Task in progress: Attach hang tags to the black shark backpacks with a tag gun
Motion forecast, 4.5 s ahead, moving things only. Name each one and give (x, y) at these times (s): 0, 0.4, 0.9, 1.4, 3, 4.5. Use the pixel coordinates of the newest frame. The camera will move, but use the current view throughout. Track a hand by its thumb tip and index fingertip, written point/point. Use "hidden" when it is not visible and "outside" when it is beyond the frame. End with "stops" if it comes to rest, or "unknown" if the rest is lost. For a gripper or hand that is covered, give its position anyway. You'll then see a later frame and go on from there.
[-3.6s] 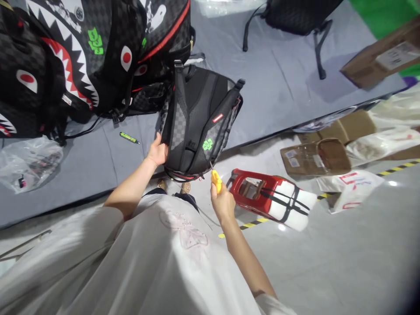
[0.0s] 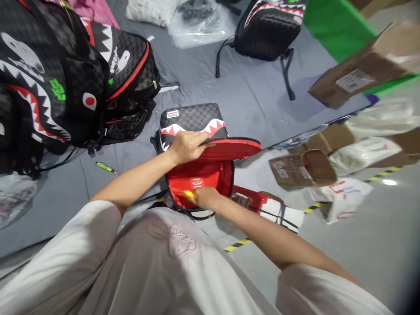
black checkered shark backpack: (199, 156) (192, 155) (197, 151) (207, 149) (199, 138) hidden
yellow gun tool with hose: (190, 195) (230, 160) (202, 174) (204, 176) (227, 184) (253, 112)
left hand: (209, 142)/(206, 142) (209, 136)/(202, 140) (217, 137)/(211, 140) (229, 142)/(222, 140) (179, 171)/(181, 168) unknown
right hand: (195, 205)/(200, 202) (230, 164)/(236, 167) (200, 180)/(203, 180) (200, 178)/(205, 177) (223, 189)/(224, 187) (251, 109)/(242, 116)

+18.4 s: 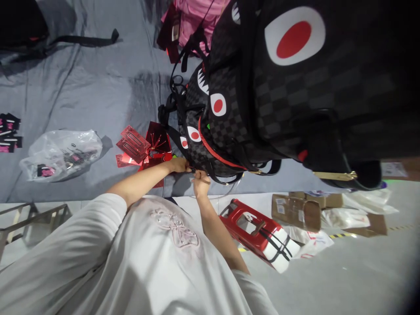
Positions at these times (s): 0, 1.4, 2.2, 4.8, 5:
red hang tag with yellow label: (180, 172) (177, 169) (185, 175) (176, 180) (177, 180)

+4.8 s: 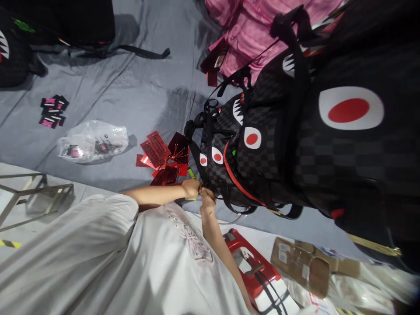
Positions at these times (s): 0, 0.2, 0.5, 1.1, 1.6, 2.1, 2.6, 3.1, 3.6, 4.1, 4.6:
red hang tag with yellow label: hidden hidden hidden hidden hidden hidden (175, 167) (189, 177) (199, 182) (201, 186) (209, 190)
left hand: (202, 193)/(198, 190) (202, 193)/(199, 189) (202, 192)/(198, 188) (201, 190)/(197, 187) (184, 175)/(185, 171) (167, 167)/(163, 165) (169, 164)/(172, 165) (194, 174)/(198, 176) (211, 185)/(212, 183) (209, 177)/(211, 177) (217, 188)/(216, 189)

